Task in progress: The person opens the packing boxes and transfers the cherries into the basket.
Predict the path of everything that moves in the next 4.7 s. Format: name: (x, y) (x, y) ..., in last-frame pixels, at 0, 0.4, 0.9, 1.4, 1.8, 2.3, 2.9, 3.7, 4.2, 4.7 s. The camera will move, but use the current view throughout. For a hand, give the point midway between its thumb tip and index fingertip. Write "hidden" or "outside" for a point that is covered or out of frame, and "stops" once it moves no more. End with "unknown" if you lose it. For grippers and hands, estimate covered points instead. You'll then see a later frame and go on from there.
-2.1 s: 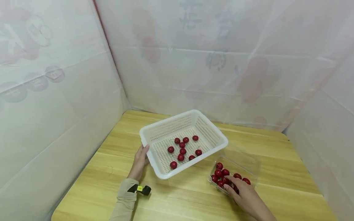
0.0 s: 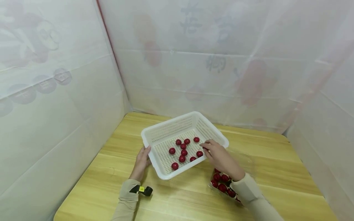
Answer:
red cherry: hidden hidden hidden hidden hidden hidden (221, 186) (232, 180) (240, 159) (209, 145)
right hand: (204, 150) (199, 155) (228, 167) (224, 186) (214, 180) (213, 182) (213, 186) (232, 180) (239, 159) (208, 148)

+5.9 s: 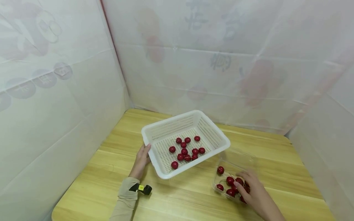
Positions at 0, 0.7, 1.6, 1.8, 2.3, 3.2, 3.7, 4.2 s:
red cherry: hidden hidden hidden (225, 185) (227, 186) (243, 179) hidden hidden
right hand: (237, 180) (235, 182) (225, 185) (224, 186) (222, 188) (236, 178) (215, 153) (197, 154)

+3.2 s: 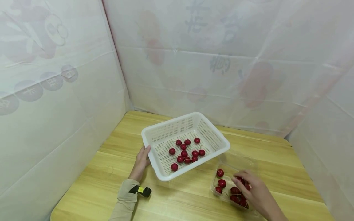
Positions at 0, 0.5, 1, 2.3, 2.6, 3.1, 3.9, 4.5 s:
red cherry: (243, 182) hidden hidden (199, 156) stops
red cherry: hidden hidden hidden hidden hidden (231, 187) (231, 189) (243, 176)
right hand: (236, 181) (215, 156) (197, 157) (233, 188) (230, 188) (228, 188) (230, 191) (239, 178)

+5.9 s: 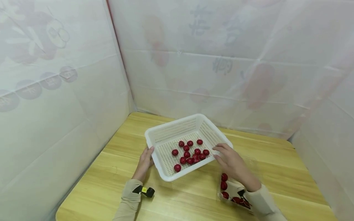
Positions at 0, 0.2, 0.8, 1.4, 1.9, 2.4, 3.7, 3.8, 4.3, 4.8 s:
red cherry: hidden hidden hidden (237, 197) (236, 198) (233, 196) (235, 156) (228, 155) (209, 153) (207, 152)
right hand: (217, 155) (235, 164) (244, 189) (237, 193) (233, 195) (232, 194) (233, 160) (227, 157) (210, 155) (218, 157)

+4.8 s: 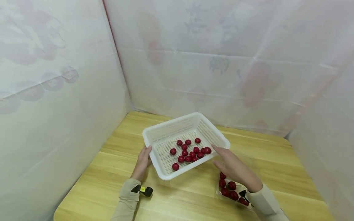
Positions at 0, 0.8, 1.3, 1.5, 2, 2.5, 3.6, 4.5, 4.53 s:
red cherry: (233, 195) (233, 195) (232, 192) (231, 194) (234, 192) (243, 190) (214, 146) (199, 154) (199, 154)
right hand: (216, 155) (238, 194) (229, 195) (229, 196) (230, 195) (239, 190) (214, 147) (236, 165) (238, 167)

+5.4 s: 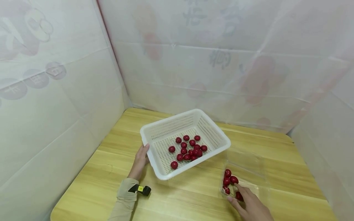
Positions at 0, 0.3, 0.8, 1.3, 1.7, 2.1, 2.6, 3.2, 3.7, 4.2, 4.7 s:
clear plastic clamshell box: (244, 180) (245, 180) (243, 180) (243, 181) (243, 181) (243, 181) (243, 181) (243, 181) (241, 179) (240, 179) (237, 179)
red cherry: (239, 196) (237, 196) (235, 195) (243, 191) (242, 158) (205, 146) (191, 159) stops
right hand: (235, 193) (231, 194) (228, 196) (237, 191) (237, 161) (205, 148) (211, 154) (237, 189) (227, 188) (224, 188) (220, 185)

